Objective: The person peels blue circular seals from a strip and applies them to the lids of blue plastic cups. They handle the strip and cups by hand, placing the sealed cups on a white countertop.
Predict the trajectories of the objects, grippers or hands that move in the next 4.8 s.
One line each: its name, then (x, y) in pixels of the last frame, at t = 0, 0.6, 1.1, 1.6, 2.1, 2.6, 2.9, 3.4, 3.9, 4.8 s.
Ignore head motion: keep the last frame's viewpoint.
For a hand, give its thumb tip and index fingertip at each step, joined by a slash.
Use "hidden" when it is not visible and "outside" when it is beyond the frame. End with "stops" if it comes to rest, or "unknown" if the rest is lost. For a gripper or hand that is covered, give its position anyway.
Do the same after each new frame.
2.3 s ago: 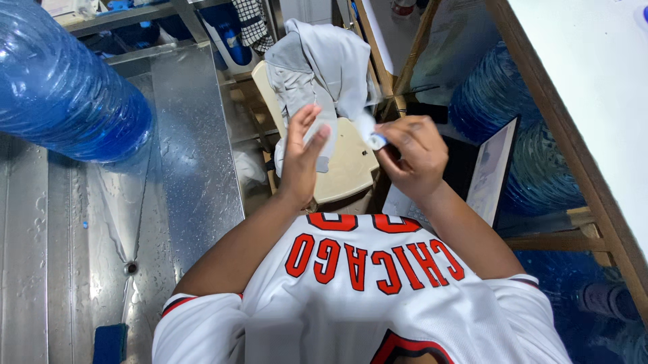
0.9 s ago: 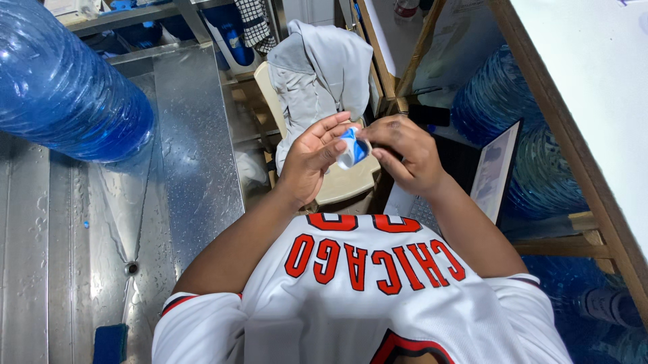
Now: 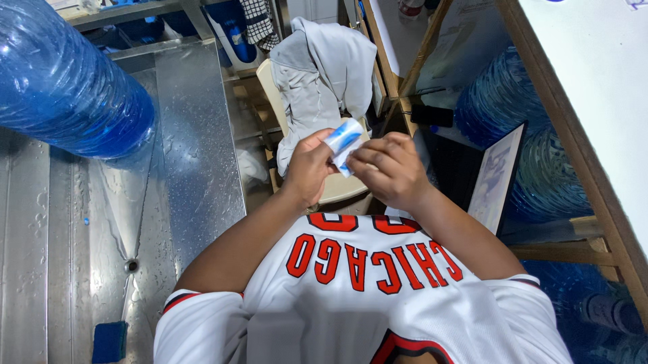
strip of blue circular seals: (345, 143) (370, 149) (367, 167) (339, 132) (342, 123) (350, 131) (360, 135) (345, 126) (328, 90) (304, 55)
left hand: (340, 139)/(350, 136) (353, 166)/(371, 147) (358, 171)/(363, 141) (343, 139)/(338, 108) (325, 132)/(309, 98) (346, 150)/(352, 106) (350, 158)/(358, 110) (349, 163)/(350, 115) (338, 130)/(334, 87) (319, 103)/(319, 67)
right hand: (348, 167)/(349, 165) (360, 173)/(369, 155) (367, 167)/(360, 155) (361, 157)/(366, 120) (351, 151)/(352, 114) (352, 134)/(342, 127) (353, 132)/(361, 130) (341, 145)/(359, 135) (324, 115)/(327, 98) (315, 87)/(322, 83)

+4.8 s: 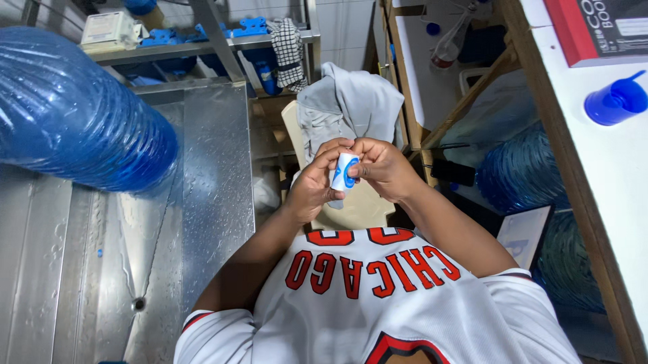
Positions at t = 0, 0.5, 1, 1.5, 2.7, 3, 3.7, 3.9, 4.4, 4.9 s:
strip of blue circular seals: (344, 173) (374, 172) (389, 168) (440, 133) outside outside stops
blue plastic cup-shaped cap: (616, 102) (616, 102) (616, 102) (616, 102) (616, 102) (613, 98) (506, 175) (487, 185) (457, 181) (465, 195)
left hand: (349, 196)/(352, 152) (381, 198)/(383, 153) (397, 195)/(395, 150) (423, 153)/(429, 108) (470, 185)/(474, 153) (470, 185)/(474, 148) (518, 204)/(515, 136) (504, 207)/(500, 163) (464, 189)/(464, 158) (472, 200)/(476, 178)
right hand: (346, 170)/(352, 163) (368, 172)/(371, 155) (383, 169)/(384, 157) (416, 146)/(436, 125) outside (604, 134)/(632, 80) (526, 164)/(518, 160) (497, 174)/(494, 177) (644, 99)/outside outside

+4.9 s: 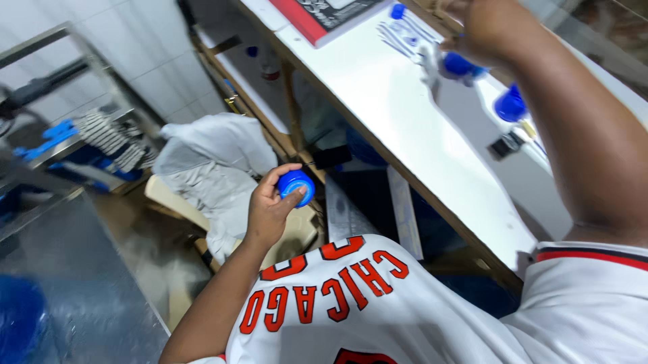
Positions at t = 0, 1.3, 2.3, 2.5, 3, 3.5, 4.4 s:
blue plastic cup-shaped cap: (296, 188) (388, 188) (322, 197) (324, 196) (329, 201) (303, 204) (253, 236)
clear printed plastic sleeve: hidden (573, 108) (404, 31) (400, 26) (392, 32) (347, 24) hidden
left hand: (303, 189)/(299, 169) (376, 208)/(395, 191) (325, 214)/(336, 197) (323, 212)/(337, 196) (344, 222)/(340, 203) (305, 225)/(282, 193) (255, 244)/(237, 238)
right hand: (442, 47)/(445, 0) (605, 116)/(602, 101) (414, 41)/(411, 29) (405, 63)/(406, 39) (415, 25)/(395, 29) (360, 26)/(352, 5) (309, 102)/(312, 114)

